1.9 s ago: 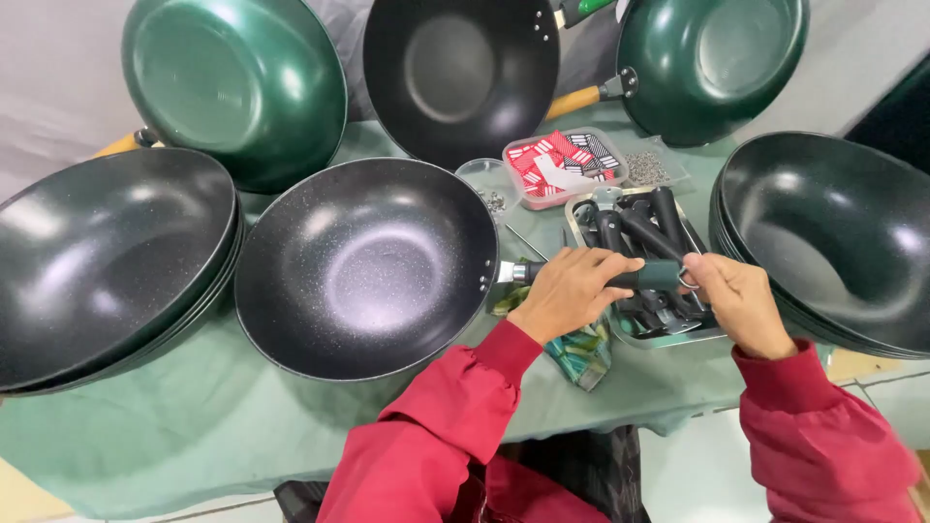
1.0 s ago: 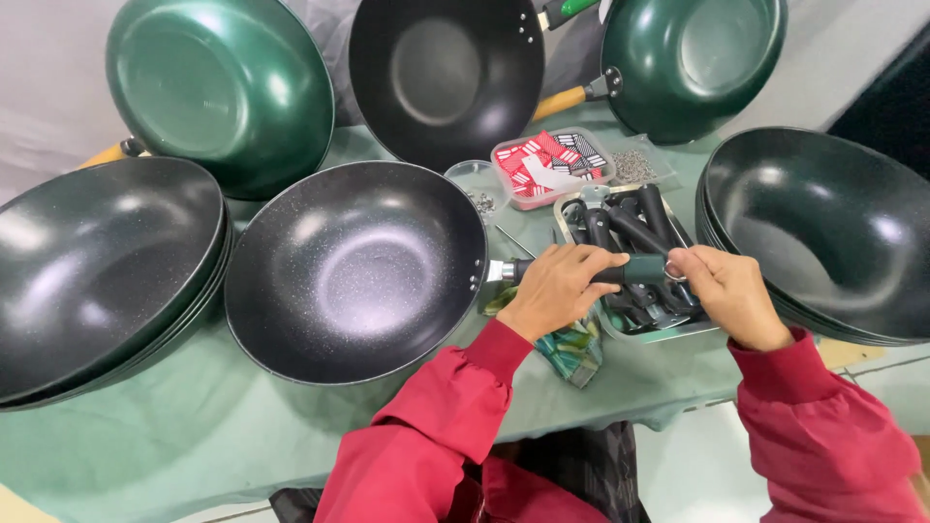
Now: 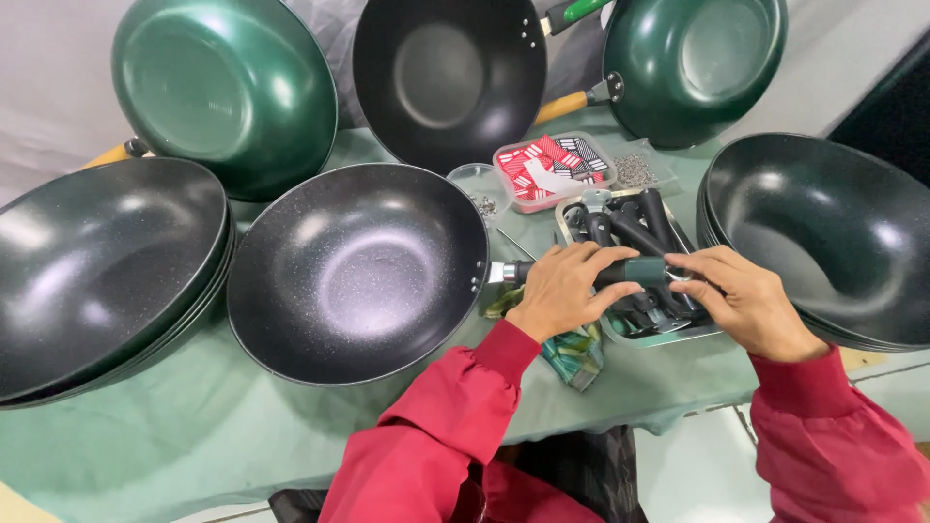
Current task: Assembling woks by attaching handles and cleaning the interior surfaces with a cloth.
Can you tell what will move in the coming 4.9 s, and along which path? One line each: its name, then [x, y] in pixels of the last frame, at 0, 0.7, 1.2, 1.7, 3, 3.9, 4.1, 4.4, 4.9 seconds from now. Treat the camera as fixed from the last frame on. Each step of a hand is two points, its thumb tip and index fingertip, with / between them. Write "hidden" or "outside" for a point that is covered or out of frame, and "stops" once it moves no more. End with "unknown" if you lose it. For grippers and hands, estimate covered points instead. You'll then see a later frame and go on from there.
black speckled wok with black and green handle: [360, 273] [361, 271] [362, 271] [362, 271] [363, 270] [362, 270] [365, 270] [366, 272] [380, 268]
left hand: [636, 287]/[632, 255] [635, 288]/[632, 255] [637, 291]/[630, 258] [638, 286]/[630, 252] [640, 288]/[632, 253] [637, 287]/[629, 254] [636, 290]/[630, 258] [627, 293]/[629, 261] [593, 240]/[600, 224]
right hand: [680, 288]/[669, 261] [692, 261]/[684, 245] [683, 265]/[680, 296] [686, 282]/[678, 254] [685, 289]/[680, 259] [677, 285]/[671, 263] [677, 286]/[669, 266] [670, 291]/[661, 273] [654, 261]/[644, 246]

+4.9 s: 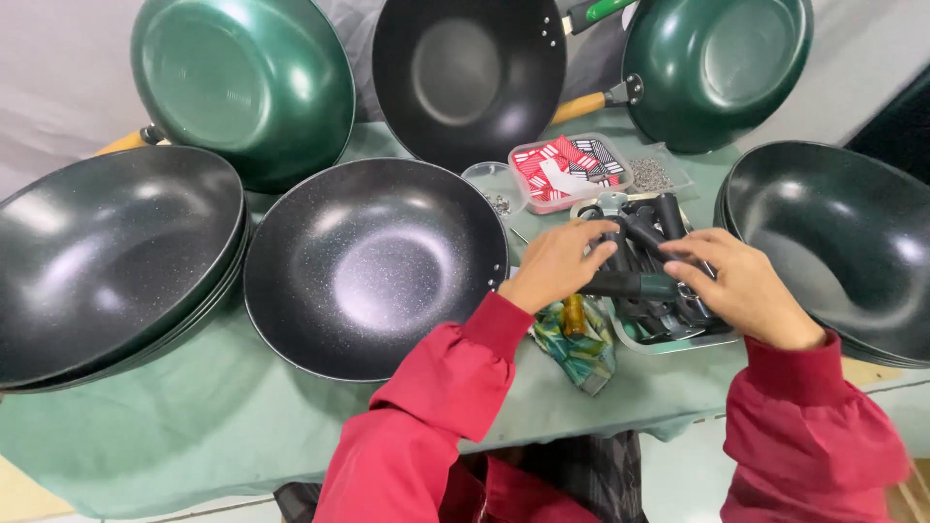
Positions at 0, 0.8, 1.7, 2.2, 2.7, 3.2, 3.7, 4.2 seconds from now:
red and white striped tag: hidden hidden [588, 143] [608, 136] [630, 141] [625, 151] [632, 149] [603, 254]
small metal ball chain: hidden hidden hidden hidden hidden [662, 152] [679, 134] [661, 251]
left hand: [609, 244]/[617, 228] [566, 173]/[569, 166] [577, 164]/[580, 161] [610, 134]/[604, 138] [627, 138]/[625, 118] [621, 148]/[616, 129] [630, 143]/[626, 126] [595, 245]/[591, 227]
right hand: [671, 267]/[661, 252] [616, 159]/[612, 158] [597, 162]/[592, 150] [624, 143]/[616, 138] [656, 182]/[652, 189] [672, 147]/[664, 145] [689, 121]/[687, 118] [685, 231]/[686, 232]

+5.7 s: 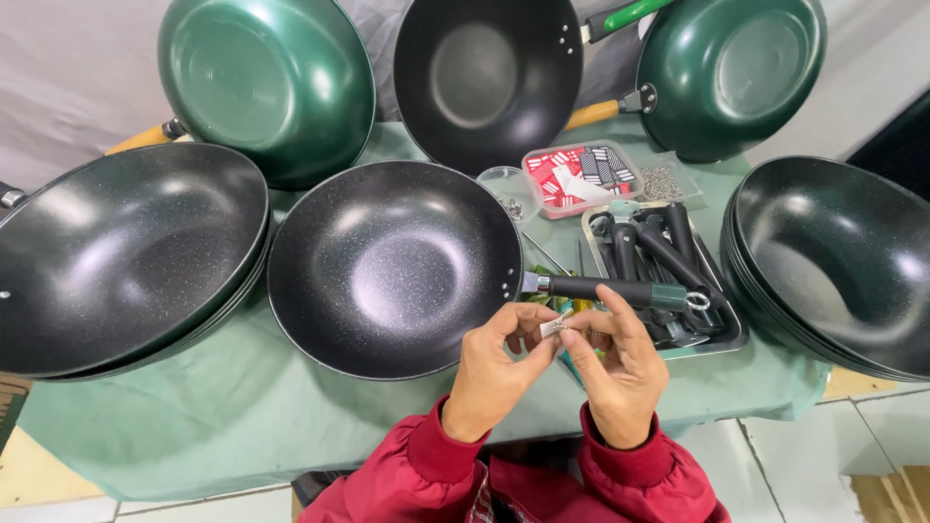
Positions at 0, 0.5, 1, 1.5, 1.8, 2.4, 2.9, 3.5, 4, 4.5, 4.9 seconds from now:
red and white striped tag: [552, 328] [551, 327] [550, 321] [554, 326] [554, 323] [555, 329] [546, 339] [550, 334] [540, 353] [542, 339] [558, 356]
small metal ball chain: [565, 323] [563, 317] [563, 311] [563, 315] [564, 312] [564, 320] [559, 319] [551, 326] [552, 316] [539, 306] [544, 312]
left hand: [558, 338]/[554, 320] [552, 335]/[554, 317] [549, 331]/[551, 313] [556, 338]/[559, 317] [549, 335]/[557, 315] [548, 336]/[558, 320] [546, 330]/[555, 325] [540, 328]/[538, 326] [546, 321]/[546, 319] [533, 302]/[536, 302] [534, 300]/[537, 302]
right hand: [569, 334]/[603, 291] [563, 328]/[591, 294] [563, 326]/[574, 305] [566, 319]/[573, 316] [568, 318]/[571, 318] [570, 324]/[570, 313] [563, 330]/[570, 315] [556, 332]/[554, 320] [562, 330]/[555, 316] [576, 336]/[567, 321] [579, 339]/[575, 324]

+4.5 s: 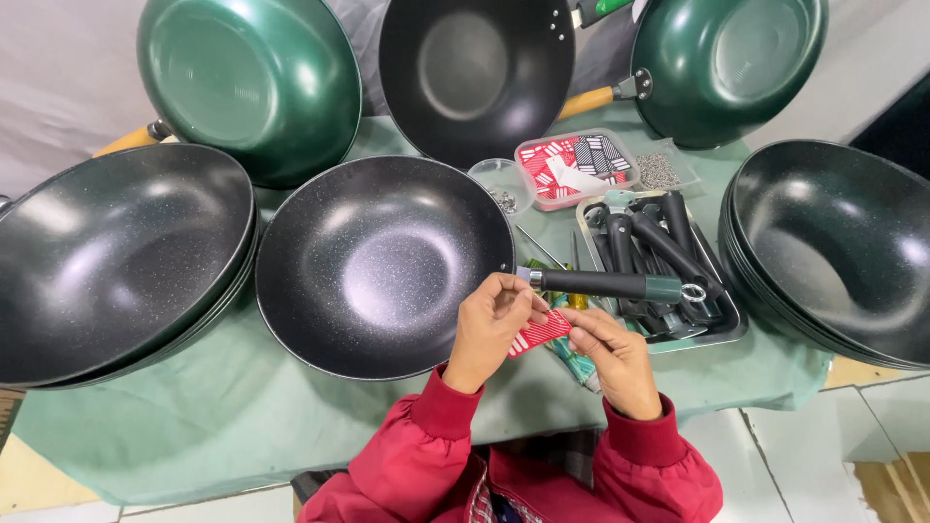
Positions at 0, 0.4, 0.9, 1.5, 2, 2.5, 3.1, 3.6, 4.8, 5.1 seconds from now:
black speckled wok with black and green handle: [387, 267] [387, 267] [387, 267] [387, 267] [387, 267] [387, 273] [393, 267] [366, 262] [366, 274] [364, 271]
metal eye bolt: [693, 292] [693, 292] [693, 292] [693, 292] [693, 292] [695, 294] [772, 189] [770, 64] [776, 94] [770, 98]
red and white striped tag: [539, 333] [555, 349] [553, 353] [554, 352] [602, 339] [631, 340] [647, 283] [622, 218] [729, 179] [721, 181]
small metal ball chain: [535, 299] [541, 305] [550, 320] [562, 323] [622, 315] [648, 310] [677, 247] [669, 161] [766, 96] [762, 92]
left hand: [529, 295]/[532, 295] [530, 293]/[533, 294] [534, 303]/[537, 305] [560, 313]/[562, 309] [620, 301]/[622, 285] [627, 304]/[637, 273] [687, 232]/[688, 175] [692, 123]/[722, 60] [722, 122]/[756, 93] [750, 83]/[763, 94]
right hand: [574, 329]/[564, 313] [576, 332]/[573, 316] [584, 354]/[573, 321] [578, 320]/[574, 307] [636, 316]/[636, 309] [658, 310]/[655, 302] [707, 231]/[699, 225] [698, 148]/[686, 137] [771, 73]/[794, 75] [768, 70]/[795, 83]

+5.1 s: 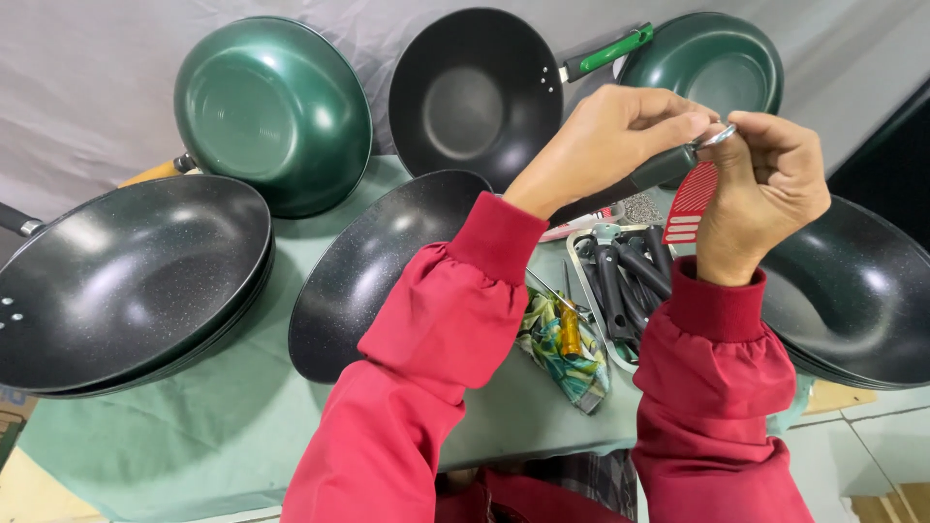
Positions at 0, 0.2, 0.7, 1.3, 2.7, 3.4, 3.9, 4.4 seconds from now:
metal eye bolt: [716, 134] [718, 145] [719, 177] [715, 174] [702, 201] [700, 205] [700, 210] [702, 212]
red and white striped tag: [689, 203] [689, 209] [689, 239] [690, 243] [666, 253] stops
small metal ball chain: [715, 131] [699, 148] [700, 180] [712, 156] [708, 183] [711, 194] stops
left hand: [702, 123]/[716, 133] [718, 126]/[718, 141] [718, 168]/[698, 178] [701, 159]/[689, 171] [697, 195]/[690, 182] [706, 193]/[712, 182] [703, 194]/[699, 180] [704, 198]/[701, 184]
right hand: [719, 114]/[741, 124] [722, 124]/[746, 140] [713, 156]/[747, 167] [714, 166]/[730, 160] [713, 182]/[714, 185] [724, 186]/[718, 190] [725, 201]/[726, 177] [728, 192]/[751, 167]

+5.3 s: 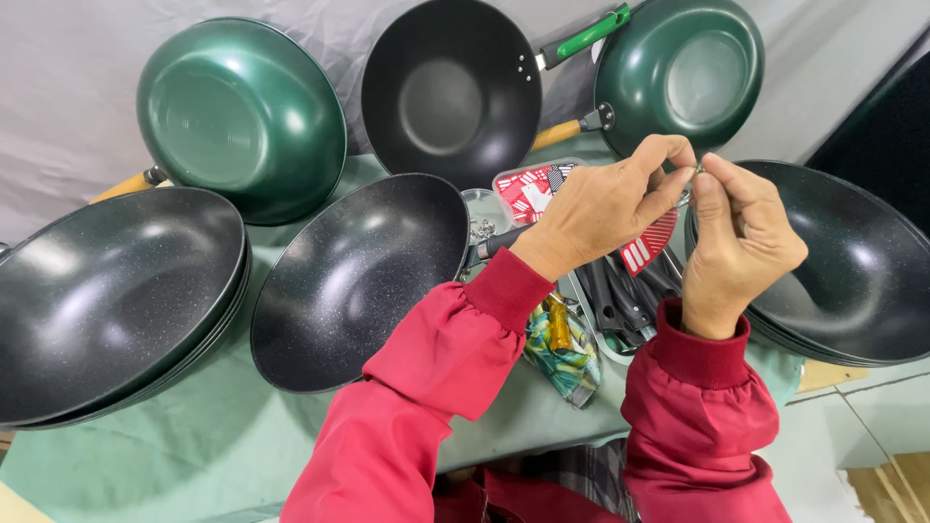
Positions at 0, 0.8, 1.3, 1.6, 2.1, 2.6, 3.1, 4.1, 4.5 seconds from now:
metal eye bolt: [682, 196] [682, 198] [679, 196] [673, 199] [670, 200] [673, 202] [675, 209] [675, 219] hidden
red and white striped tag: [648, 243] [644, 238] [645, 238] [637, 242] [637, 243] [638, 242] [637, 251] [641, 260] hidden
small metal ball chain: [696, 169] [694, 171] [689, 169] [680, 173] [682, 168] [680, 172] [689, 182] [685, 212] hidden
left hand: [685, 182]/[679, 169] [683, 183]/[677, 168] [681, 181]/[674, 166] [675, 181]/[666, 166] [674, 180]/[666, 166] [671, 179]/[660, 169] [675, 185]/[668, 174] [686, 202]/[677, 189] [705, 249]/[709, 225]
right hand: [705, 171]/[714, 161] [704, 172]/[710, 163] [698, 169]/[702, 162] [699, 167]/[689, 165] [698, 169]/[691, 162] [704, 172]/[689, 176] [701, 183]/[691, 187] [702, 207]/[686, 208] [647, 286]/[645, 252]

